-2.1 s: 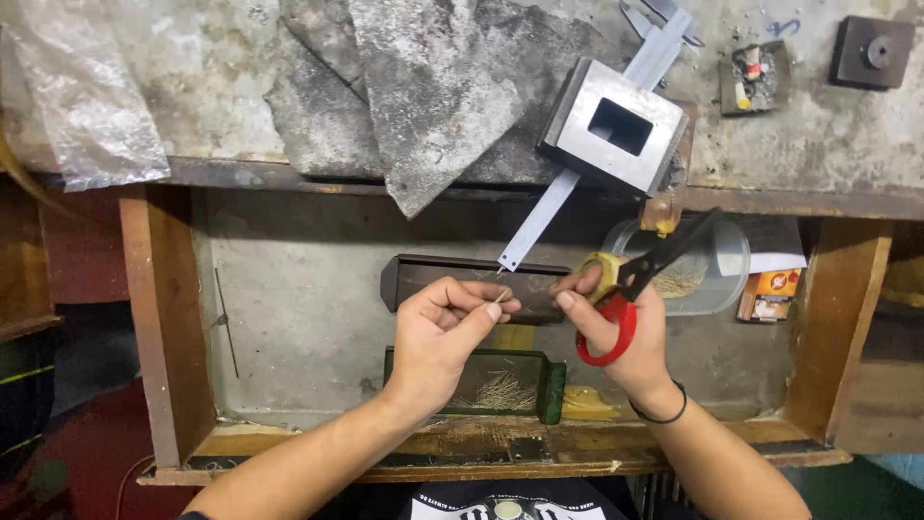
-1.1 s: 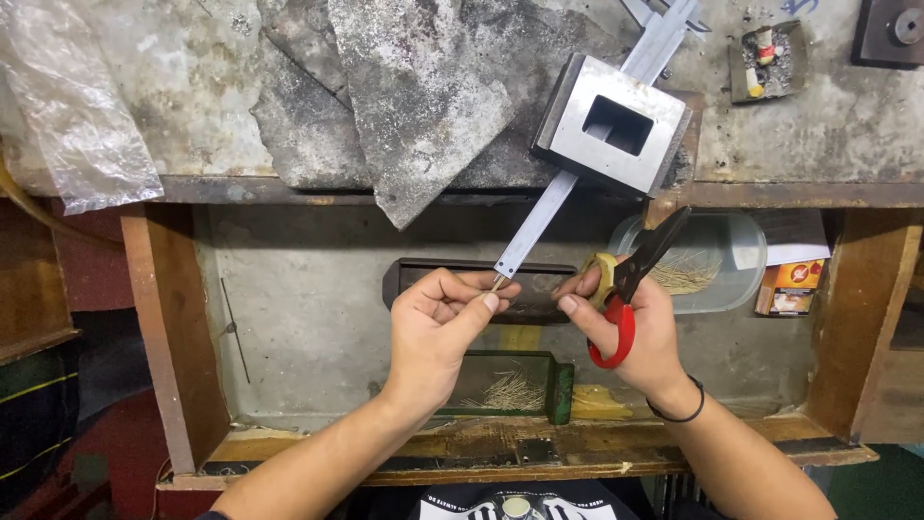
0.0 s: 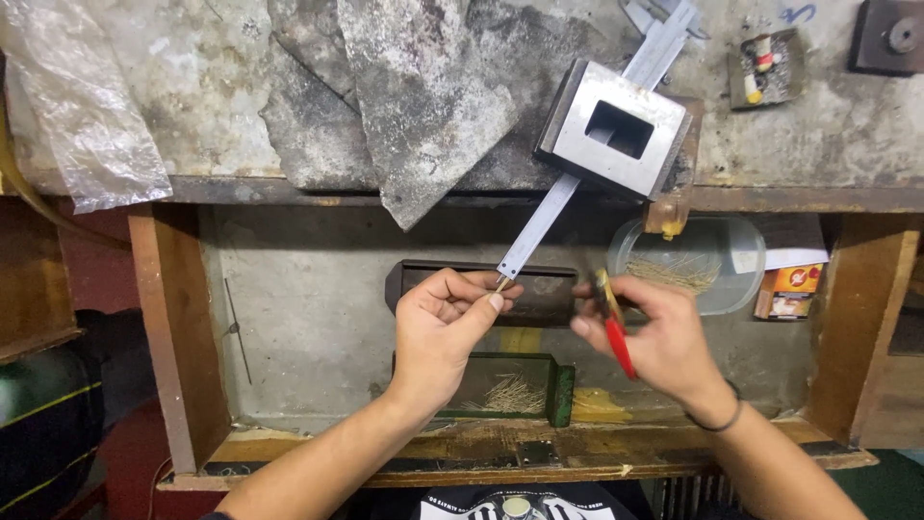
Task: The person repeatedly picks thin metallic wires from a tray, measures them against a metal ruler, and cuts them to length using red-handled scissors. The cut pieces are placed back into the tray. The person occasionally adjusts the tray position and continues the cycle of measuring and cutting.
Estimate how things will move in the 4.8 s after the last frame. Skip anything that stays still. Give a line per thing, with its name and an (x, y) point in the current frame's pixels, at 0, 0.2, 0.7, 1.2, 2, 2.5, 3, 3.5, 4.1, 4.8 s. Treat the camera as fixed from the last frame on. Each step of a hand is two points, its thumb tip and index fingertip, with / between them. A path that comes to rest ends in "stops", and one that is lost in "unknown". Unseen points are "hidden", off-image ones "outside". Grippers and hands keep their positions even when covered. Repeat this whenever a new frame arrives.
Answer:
red and yellow handled scissors: (608, 308) (607, 317) (587, 334) (575, 329) (568, 326) (559, 356) (558, 352) (584, 355) (739, 378) (866, 358)
small bunch of thin metal wires: (501, 286) (498, 286) (498, 287) (497, 287) (496, 287) (498, 326) hidden hidden hidden hidden
left hand: (501, 298)/(493, 301) (498, 297)/(490, 300) (497, 297)/(489, 299) (496, 298)/(488, 300) (497, 300)/(489, 300) (502, 331)/(491, 339) (494, 345)/(489, 350) (521, 391)/(522, 390) (610, 351)/(631, 333) (652, 279)/(654, 284)
right hand: (567, 330)/(577, 306) (596, 357)/(606, 337) (579, 369)/(592, 355) (561, 363)/(575, 350) (552, 358)/(572, 350) (556, 385)/(590, 385) (561, 378)/(583, 389) (588, 378)/(618, 385) (744, 422)/(764, 410) (828, 370)/(827, 358)

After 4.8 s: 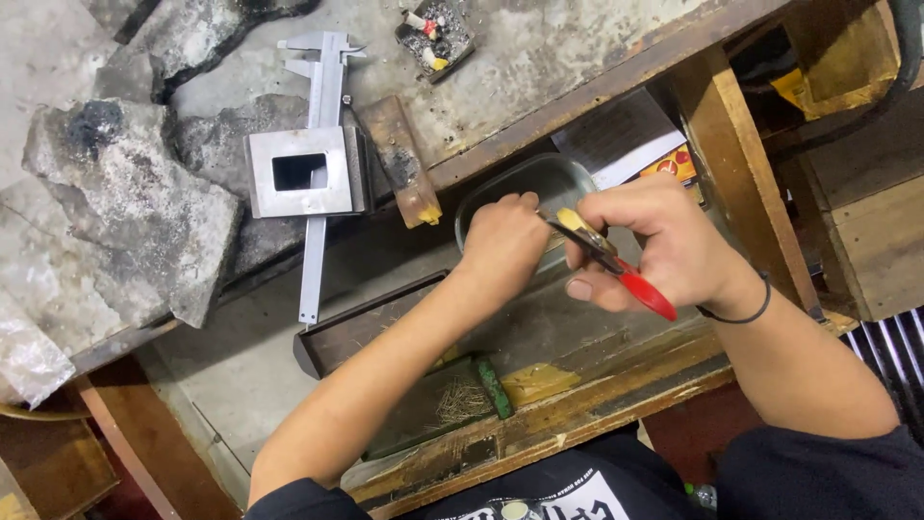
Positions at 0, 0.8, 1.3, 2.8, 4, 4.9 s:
red and yellow handled scissors: (603, 254) (598, 232) (596, 228) (540, 207) (521, 278) (523, 283)
left hand: (527, 239)/(530, 243) (496, 229)/(512, 226) (497, 234)/(512, 215) (515, 249)/(520, 238) (502, 233)/(518, 229) (497, 242)/(500, 229)
right hand: (562, 284)/(579, 268) (557, 260)/(572, 251) (559, 260)/(571, 248) (534, 240)/(552, 223) (482, 258)/(500, 249) (485, 262)/(507, 254)

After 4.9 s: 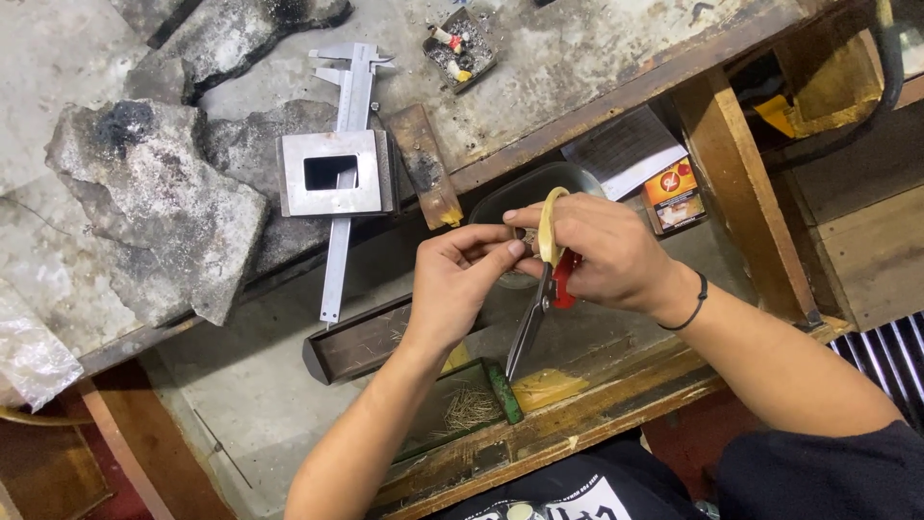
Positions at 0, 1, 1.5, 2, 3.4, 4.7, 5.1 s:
red and yellow handled scissors: (547, 279) (504, 288) (384, 321) (373, 302) (454, 297) (457, 328) (452, 332)
small bunch of thin metal wires: (524, 241) (470, 318) (367, 369) (352, 350) (338, 331) stops
left hand: (519, 242)/(520, 230) (473, 325)/(474, 318) (368, 374)/(368, 368) (353, 359)/(358, 355) (343, 342)/(336, 349) (339, 341)/(327, 352) (338, 341)/(338, 343)
right hand: (510, 259)/(532, 251) (469, 313)/(488, 294) (359, 356)/(362, 339) (350, 342)/(358, 327) (430, 328)/(439, 315) (452, 370)/(463, 344) (447, 372)/(470, 350)

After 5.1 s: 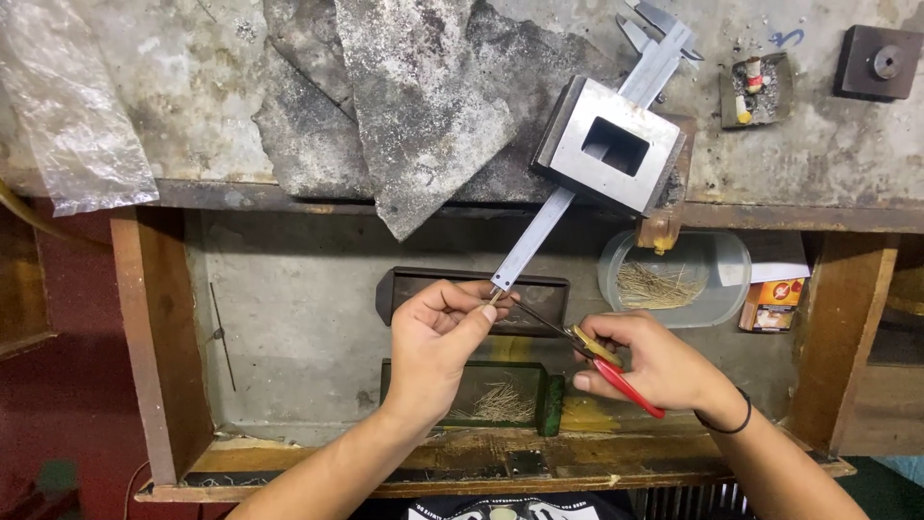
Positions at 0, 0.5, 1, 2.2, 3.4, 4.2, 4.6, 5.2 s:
red and yellow handled scissors: (586, 345) (573, 345) (568, 339) (558, 351) (583, 375) outside (900, 333) (875, 312)
small bunch of thin metal wires: (495, 296) (496, 297) (494, 296) (496, 315) hidden hidden hidden hidden
left hand: (495, 309)/(489, 310) (496, 308)/(491, 306) (495, 308)/(490, 306) (499, 324)/(492, 326) (494, 383)/(494, 382) (633, 293)/(652, 300) (622, 276)/(634, 289) (674, 295)/(678, 292)
right hand: (571, 383)/(593, 369) (561, 388)/(583, 371) (553, 375)/(569, 363) (547, 383)/(571, 380) (588, 396)/(617, 402) (904, 330)/(873, 335) (873, 329)/(861, 334) (839, 307)/(842, 314)

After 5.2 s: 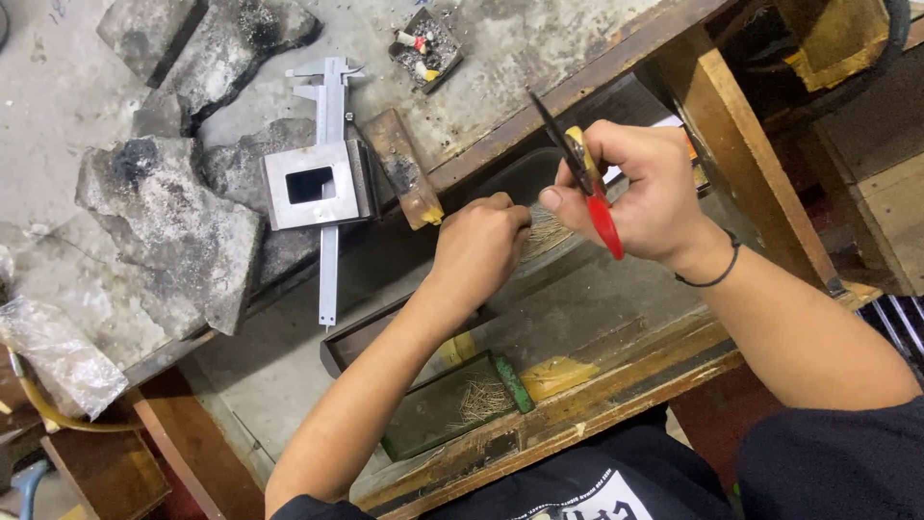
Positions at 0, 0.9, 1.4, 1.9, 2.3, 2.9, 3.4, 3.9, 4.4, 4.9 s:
red and yellow handled scissors: (582, 168) (539, 192) (557, 160) (528, 183) (530, 178) (533, 176) (526, 171) (523, 176) (518, 181) (520, 264)
small bunch of thin metal wires: hidden (531, 226) (523, 224) (515, 217) (514, 217) (515, 217) (514, 218) (516, 221) (511, 223) (497, 234)
left hand: (520, 235)/(524, 230) (528, 230)/(532, 223) (521, 227)/(522, 224) (511, 219)/(511, 209) (511, 223)/(515, 211) (511, 223)/(518, 213) (509, 222)/(515, 210) (514, 226)/(498, 189) (513, 227)/(496, 177) (494, 238)/(461, 184)
right hand: (542, 187)/(563, 187) (573, 219)/(560, 192) (552, 209)/(561, 189) (526, 225)/(540, 204) (526, 214)/(532, 202) (526, 200)/(547, 191) (521, 209)/(527, 197) (532, 218)/(535, 195) (523, 218)/(535, 199) (520, 258)/(527, 245)

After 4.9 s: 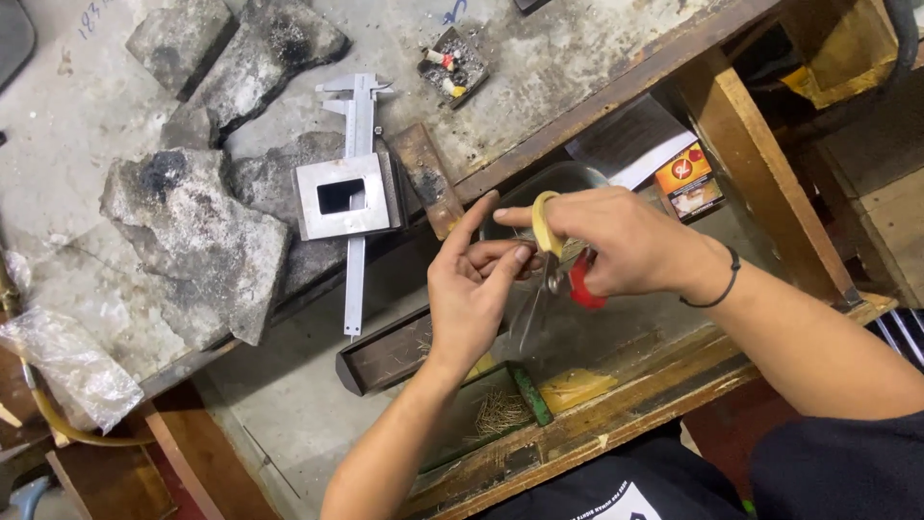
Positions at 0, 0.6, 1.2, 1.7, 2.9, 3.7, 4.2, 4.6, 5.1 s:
red and yellow handled scissors: (552, 273) (554, 278) (550, 268) (544, 263) (419, 436) (440, 381) (454, 333) (460, 316) (459, 315)
small bunch of thin metal wires: (527, 244) (528, 239) (523, 238) (528, 233) (395, 381) (402, 358) (424, 366) (425, 363) (432, 362)
left hand: (523, 248)/(489, 196) (525, 241)/(492, 186) (505, 232)/(484, 182) (518, 222)/(490, 174) (403, 389)/(388, 349) (404, 367)/(405, 355) (421, 374)/(425, 365) (421, 372)/(423, 367) (435, 369)/(432, 353)
right hand: (551, 267)/(559, 254) (520, 264)/(533, 248) (521, 253)/(543, 248) (523, 242)/(538, 232) (390, 407)/(402, 403) (410, 388)/(421, 365) (427, 364)/(437, 346) (427, 355)/(439, 340) (432, 352)/(443, 335)

